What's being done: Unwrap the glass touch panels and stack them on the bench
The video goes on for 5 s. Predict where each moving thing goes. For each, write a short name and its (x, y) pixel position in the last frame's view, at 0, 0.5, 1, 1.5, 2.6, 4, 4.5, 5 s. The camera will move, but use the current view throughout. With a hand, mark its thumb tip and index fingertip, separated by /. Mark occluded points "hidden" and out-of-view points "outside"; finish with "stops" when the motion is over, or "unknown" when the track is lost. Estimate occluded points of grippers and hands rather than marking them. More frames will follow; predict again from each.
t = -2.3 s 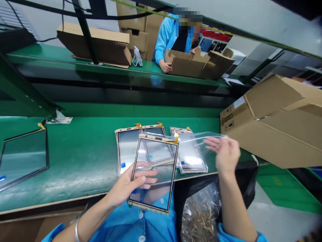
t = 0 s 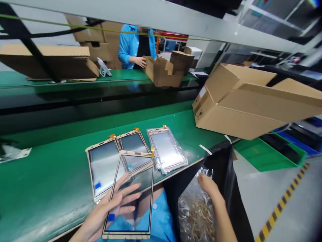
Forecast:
glass touch panel: (130, 195) (122, 208) (102, 232) (98, 233) (102, 216) (109, 174) (110, 178) (102, 180)
thin backing paper strip: hidden hidden hidden hidden hidden (115, 208) (122, 212) (115, 213)
left hand: (122, 190)/(128, 174) (115, 204)/(128, 186) (104, 226)/(121, 203) (97, 224)/(119, 204) (104, 206)/(120, 186) (102, 176)/(107, 162) (97, 185)/(103, 164) (92, 191)/(100, 171)
right hand: (195, 166)/(195, 169) (150, 166)/(151, 178) (132, 180)/(128, 182) (146, 188)/(144, 195) (145, 198)/(145, 205) (207, 211)/(205, 214) (145, 198)/(142, 198) (141, 197)/(139, 203)

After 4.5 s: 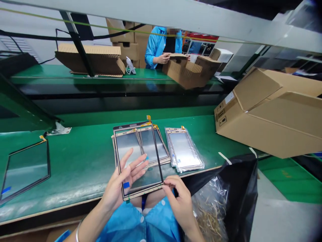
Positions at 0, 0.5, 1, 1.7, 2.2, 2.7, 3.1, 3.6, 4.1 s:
glass touch panel: (139, 160) (136, 161) (144, 172) (129, 162) (125, 153) (46, 168) (29, 174) (27, 178) (27, 178)
thin backing paper strip: (146, 191) (140, 190) (191, 111) hidden hidden hidden hidden hidden hidden
left hand: (128, 163)/(130, 149) (125, 167)/(129, 153) (131, 173)/(138, 160) (122, 169)/(122, 155) (121, 157)/(117, 146) (47, 166)/(37, 161) (37, 169)/(17, 161) (120, 166)/(115, 153) (123, 162)/(114, 151)
right hand: (165, 185)/(163, 184) (162, 183)/(160, 189) (216, 122)/(217, 128) (158, 184)/(160, 187) (180, 229)/(177, 233) (199, 185)/(198, 184) (143, 160)/(141, 156) (140, 161)/(140, 154) (140, 162)/(141, 153)

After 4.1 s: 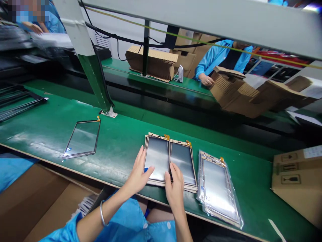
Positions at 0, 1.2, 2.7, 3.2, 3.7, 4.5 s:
glass touch panel: (157, 159) (154, 193) (148, 213) (159, 205) (165, 166) (169, 174)
left hand: (154, 165)/(147, 149) (154, 186)/(160, 178) (151, 207)/(161, 205) (164, 193)/(169, 191) (164, 166)/(164, 154) (166, 175)/(172, 165)
right hand: (167, 173)/(169, 163) (191, 176)/(185, 183) (186, 193)/(182, 195) (202, 239)/(191, 238) outside (187, 218)/(183, 223)

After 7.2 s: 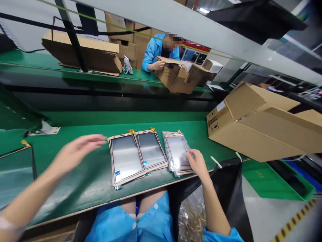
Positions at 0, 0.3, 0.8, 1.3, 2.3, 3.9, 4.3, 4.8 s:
glass touch panel: (179, 153) (179, 153) (185, 152) (182, 151) (191, 148) (167, 182) (146, 182) (150, 185)
clear plastic sleeve: (179, 153) (179, 153) (185, 152) (182, 151) (191, 148) (157, 165) (160, 182) outside
left hand: (103, 144)/(105, 138) (178, 150)/(178, 152) (178, 151)/(182, 156) (179, 150)/(177, 155) (197, 149)/(189, 156) (154, 185)/(143, 166) (144, 186)/(142, 181) unknown
right hand: (188, 152)/(186, 151) (182, 166)/(183, 156) (190, 169)/(185, 160) (188, 171)/(185, 162) (198, 176)/(191, 166) (184, 156)/(179, 161) (180, 174)/(177, 178) outside/(300, 236)

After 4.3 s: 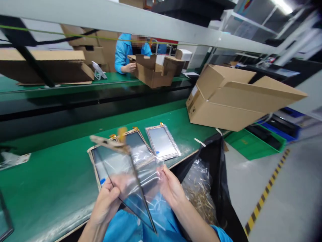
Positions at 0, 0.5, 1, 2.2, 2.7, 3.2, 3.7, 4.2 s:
glass touch panel: (123, 183) (133, 184) (140, 185) (123, 215) (119, 215) (122, 216) (122, 196) (137, 201)
clear plastic sleeve: (143, 178) (288, 188) (201, 169) hidden hidden hidden hidden hidden
right hand: (161, 164)/(160, 169) (281, 181)/(265, 185) (194, 159)/(195, 164) (141, 175)/(140, 180) (172, 181)/(174, 189) (143, 175)/(139, 175) (164, 197)/(161, 202) (154, 168)/(149, 170)

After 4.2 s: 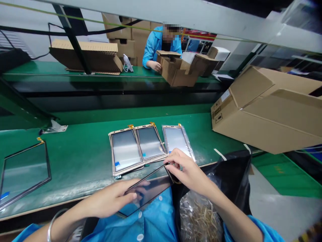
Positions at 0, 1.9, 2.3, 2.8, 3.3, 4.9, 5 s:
glass touch panel: (146, 190) (133, 157) (133, 150) (120, 146) (133, 158) outside outside
left hand: (139, 195)/(149, 182) (130, 159)/(132, 146) (126, 157)/(129, 144) (121, 159)/(122, 146) (129, 165)/(134, 153) outside outside
right hand: (167, 164)/(162, 165) (216, 203)/(212, 202) (160, 173)/(160, 173) (155, 174)/(152, 177) (217, 137)/(201, 130) (163, 171)/(160, 171) (149, 162)/(146, 161)

